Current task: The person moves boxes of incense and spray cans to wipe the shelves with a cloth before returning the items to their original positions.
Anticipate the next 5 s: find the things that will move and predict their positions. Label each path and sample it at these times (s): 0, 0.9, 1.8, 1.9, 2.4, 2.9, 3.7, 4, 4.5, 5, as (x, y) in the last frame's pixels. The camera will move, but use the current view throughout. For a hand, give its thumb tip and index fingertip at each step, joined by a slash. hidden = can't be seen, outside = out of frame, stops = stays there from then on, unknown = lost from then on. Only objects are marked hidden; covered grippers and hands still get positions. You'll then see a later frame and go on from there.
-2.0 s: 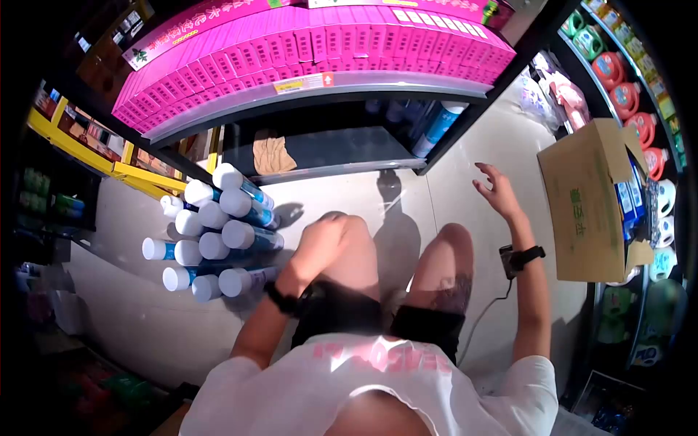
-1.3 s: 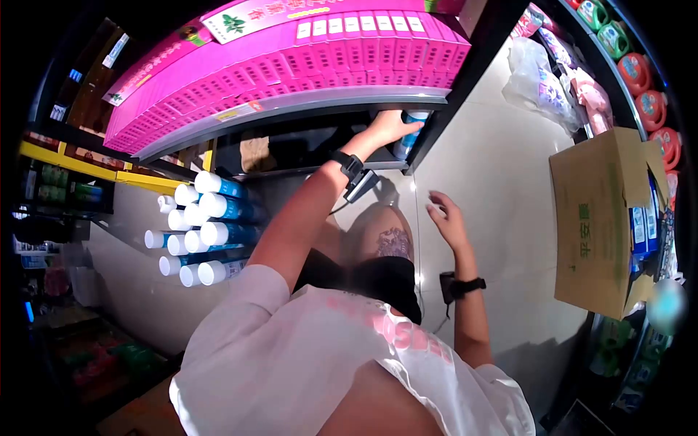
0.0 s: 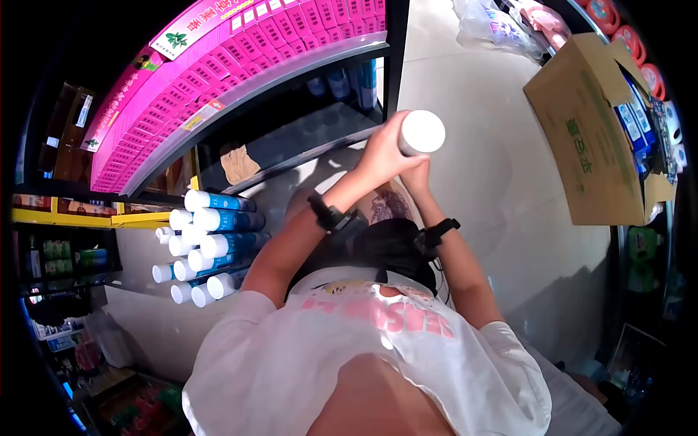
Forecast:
blue spray can with white cap: (419, 135) (467, 148) (461, 149) stops
blue spray can with white cap: (368, 83) (368, 83) (378, 82) (376, 82) (327, 101) (415, 157) (487, 207) (473, 208) (485, 205) (485, 205)
left hand: (426, 153)/(413, 111) (463, 161)/(463, 134) (374, 64)/(358, 56) (374, 64)/(360, 58) (334, 99)/(312, 96) (406, 166)/(397, 132) (401, 170)/(401, 153) (303, 145)/(296, 137) (319, 126)/(317, 118) (312, 99)/(309, 90)
right hand: (389, 151)/(404, 132) (447, 158)/(456, 153) (425, 191)/(431, 185) (424, 193)/(429, 186) (411, 180)/(414, 169) (389, 161)/(409, 136) (467, 216)/(474, 214) (457, 219)/(472, 215) (440, 228)/(449, 225) (343, 102)/(351, 84)

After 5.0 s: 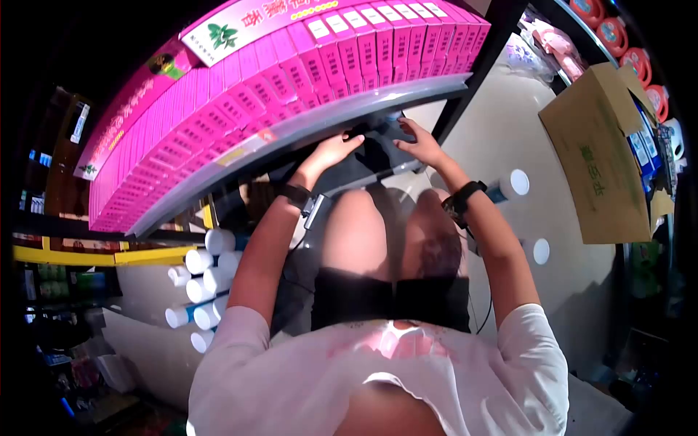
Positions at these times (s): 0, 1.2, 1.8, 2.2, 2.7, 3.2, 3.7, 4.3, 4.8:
blue spray can with white cap: (506, 187) (506, 187) (506, 187) (506, 187) (506, 187) (506, 187) (506, 187) (504, 153) (499, 151)
blue spray can with white cap: hidden (371, 125) (403, 162) (462, 159) (481, 156) (471, 135) stops
left hand: (364, 134)/(356, 121) (390, 129)/(380, 116) (405, 168)/(396, 139) (458, 183)/(457, 148) (486, 172)/(481, 146) (481, 144)/(469, 122) (487, 195)/(484, 163) (509, 166)/(500, 145) (503, 212)/(497, 191)
right hand: (394, 139)/(400, 118) (386, 139)/(391, 112) (399, 174)/(401, 137) (442, 183)/(455, 150) (460, 168)/(480, 159) (455, 149)/(474, 139) (458, 214)/(471, 204) (484, 161)/(497, 159) (461, 221)/(472, 209)

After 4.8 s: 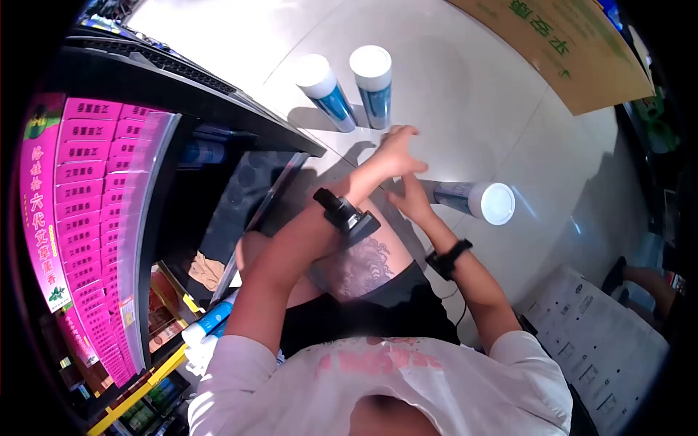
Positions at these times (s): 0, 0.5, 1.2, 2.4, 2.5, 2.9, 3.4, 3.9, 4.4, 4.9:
blue spray can with white cap: (473, 199) (483, 200) (422, 93) stops
blue spray can with white cap: (238, 120) (238, 120) (238, 120) hidden hidden (238, 189) (375, 167) (453, 147) (456, 143) (415, 156)
left hand: (425, 162)/(408, 131) (472, 215)/(486, 179) (408, 141)/(401, 127) (209, 148)/(202, 138) (218, 151)/(209, 138) (249, 201)/(199, 179) (373, 210)/(340, 133) (352, 161)/(351, 135) (282, 157)/(285, 149) (232, 160)/(232, 156)
right hand: (387, 189)/(398, 164) (448, 206)/(464, 190) (409, 127)/(433, 108) (223, 120)/(224, 110) (220, 137)/(217, 124) (237, 190)/(227, 159) (345, 190)/(374, 141) (442, 150)/(467, 129) (445, 166)/(462, 148) (296, 177)/(285, 163)

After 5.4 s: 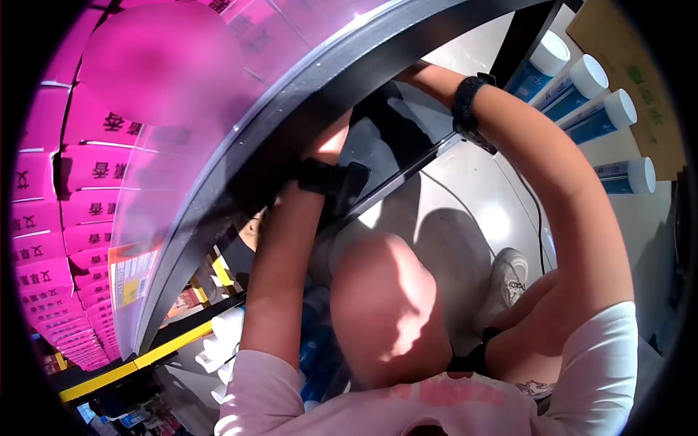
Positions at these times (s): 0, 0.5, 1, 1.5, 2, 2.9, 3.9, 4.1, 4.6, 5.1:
blue spray can with white cap: hidden hidden hidden (401, 35) (395, 76) (650, 174) (616, 153) (616, 153) (608, 152) (608, 152)
blue spray can with white cap: (391, 56) (391, 56) (370, 58) (439, 43) (356, 79) (644, 130) (591, 126) (583, 121) (577, 121) (577, 121)
left hand: (353, 72)/(315, 51) (313, 62)/(281, 49) (293, 61)/(269, 50) (344, 46)/(312, 28) (343, 94)/(310, 65) (534, 177)/(522, 101) (565, 154)/(554, 118) (562, 154)/(549, 117) (502, 168)/(484, 160) (280, 90)/(256, 83)
right hand: (347, 70)/(356, 25) (341, 13)/outside (344, 5)/outside (348, 27)/outside (380, 87)/(387, 39) (584, 192)/(590, 152) (569, 164)/(582, 154) (566, 166)/(578, 157) (513, 211)/(517, 174) (330, 57)/(355, 6)

